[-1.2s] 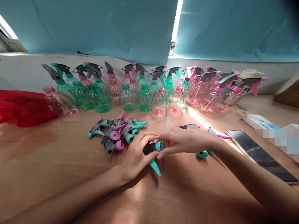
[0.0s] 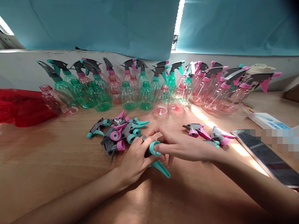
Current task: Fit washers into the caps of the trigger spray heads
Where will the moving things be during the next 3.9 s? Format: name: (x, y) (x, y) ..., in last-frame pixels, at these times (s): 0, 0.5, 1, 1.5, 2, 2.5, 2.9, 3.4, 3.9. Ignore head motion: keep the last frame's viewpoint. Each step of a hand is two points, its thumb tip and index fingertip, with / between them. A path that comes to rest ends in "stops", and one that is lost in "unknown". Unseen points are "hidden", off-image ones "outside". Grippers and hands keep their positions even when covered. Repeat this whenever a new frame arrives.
grey and teal trigger spray head: (154, 152) (155, 155) (154, 155) (155, 156) (149, 147) stops
small white washer: hidden hidden hidden hidden (160, 146) (160, 138) (153, 143) stops
left hand: (162, 153)/(159, 143) (163, 154)/(161, 139) (159, 153)/(160, 144) (161, 154)/(161, 145) (153, 144)/(155, 135) (157, 146)/(154, 135) (159, 148)/(155, 138) (159, 149)/(156, 136) (157, 147)/(154, 138)
right hand: (153, 150)/(149, 143) (152, 149)/(147, 141) (153, 148)/(147, 147) (153, 147)/(144, 147) (159, 148)/(150, 141) (162, 140)/(161, 138) (158, 140)/(157, 139) (160, 146)/(150, 134) (161, 146)/(147, 123)

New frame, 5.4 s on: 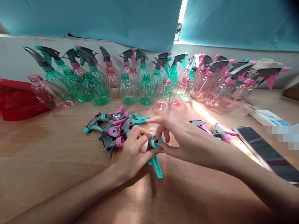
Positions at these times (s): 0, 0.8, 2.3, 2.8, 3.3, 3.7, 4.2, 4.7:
grey and teal trigger spray head: (154, 146) (154, 146) (202, 126) (200, 128) stops
grey and teal trigger spray head: (127, 124) (127, 124) (127, 124) (127, 124) (127, 124) (127, 124) (130, 129) (141, 154)
left hand: (162, 147)/(157, 141) (156, 142)/(156, 134) (206, 125)/(202, 119) (182, 130)/(183, 128) (135, 159)/(140, 156) (106, 167)/(111, 163) (106, 168)/(112, 166) (144, 159)/(142, 143)
right hand: (166, 144)/(148, 125) (161, 146)/(155, 144) unknown

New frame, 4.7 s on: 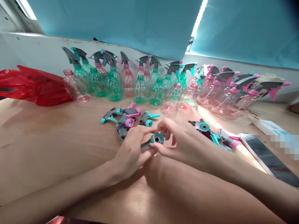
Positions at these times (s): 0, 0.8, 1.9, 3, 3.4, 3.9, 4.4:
grey and teal trigger spray head: (153, 141) (163, 139) (163, 141) (156, 134) (157, 137) (155, 135) (154, 135)
small white washer: (158, 139) (166, 138) (165, 139) hidden hidden (163, 131) (165, 129)
left hand: (156, 145)/(156, 131) (159, 143)/(168, 132) (157, 142)/(168, 136) (151, 137)/(161, 129) (153, 138)/(162, 133) (155, 138)/(162, 126) (156, 138)/(163, 127)
right hand: (159, 142)/(161, 136) (172, 138)/(176, 136) (170, 147)/(174, 138) (166, 139)/(169, 132) (167, 140)/(167, 134) (166, 133)/(165, 128) (167, 131)/(170, 126)

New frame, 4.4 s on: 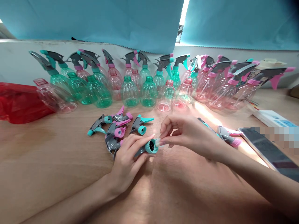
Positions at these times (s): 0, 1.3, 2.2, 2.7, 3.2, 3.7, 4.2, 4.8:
small white washer: (157, 142) (154, 143) (154, 145) stops
left hand: (150, 150)/(156, 137) (152, 151)/(155, 137) (154, 152)/(156, 141) (153, 152)/(155, 141) (153, 152)/(155, 142) (152, 153)/(157, 145) (152, 154)/(158, 155) (155, 154)/(161, 144)
right hand: (160, 144)/(163, 137) (168, 143)/(170, 154) (164, 145)/(156, 141) (164, 148)/(154, 140) (165, 153)/(155, 140) (161, 151)/(154, 141) (161, 151)/(158, 147) (166, 145)/(174, 157)

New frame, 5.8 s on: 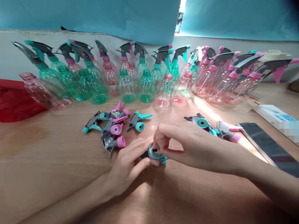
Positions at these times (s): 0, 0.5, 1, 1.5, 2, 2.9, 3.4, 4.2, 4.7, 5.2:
grey and teal trigger spray head: (153, 153) (153, 155) (153, 154) (214, 125) (230, 131) (222, 132) stops
grey and teal trigger spray head: (137, 121) (137, 121) (137, 121) (137, 121) (137, 121) (137, 123) (150, 138) (154, 147) stops
small white washer: (155, 150) (155, 150) (155, 151) (207, 123) hidden hidden hidden hidden hidden hidden
small white washer: hidden hidden hidden hidden hidden (140, 128) (154, 138) (156, 147) stops
left hand: (155, 158)/(159, 158) (151, 155)/(158, 159) (158, 158)/(159, 146) (206, 129)/(215, 120) (214, 128)/(229, 130) (137, 131)/(143, 122) (150, 142)/(153, 134) (152, 151)/(158, 140) (151, 148)/(156, 138) (152, 148)/(155, 141)
right hand: (164, 149)/(166, 153) (163, 153)/(167, 161) (169, 153)/(169, 156) unknown

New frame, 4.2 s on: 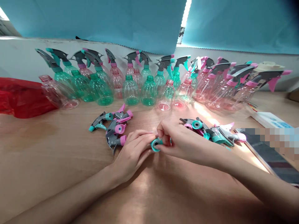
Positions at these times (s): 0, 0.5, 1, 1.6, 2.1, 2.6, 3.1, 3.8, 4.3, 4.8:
grey and teal trigger spray head: (154, 145) (153, 142) (153, 144) (151, 143) (150, 140) (150, 142) (149, 142) (149, 142) stops
small white washer: (156, 145) (157, 145) (157, 144) (159, 139) (161, 132) (155, 140) stops
left hand: (153, 149)/(159, 139) (152, 146)/(157, 137) (152, 146)/(155, 140) (152, 144)/(155, 137) (150, 142)/(153, 135) (154, 145)/(155, 136) (153, 145)/(155, 136) (154, 145)/(155, 137) (154, 147)/(156, 137) (155, 148)/(156, 139)
right hand: (161, 147)/(162, 141) (164, 147)/(162, 142) (162, 145)/(156, 138) (163, 141)/(158, 137) (166, 132)/(169, 132) (162, 137)/(163, 137) (163, 141)/(159, 135) (163, 141)/(155, 123) (166, 144)/(155, 119) (165, 146)/(154, 120)

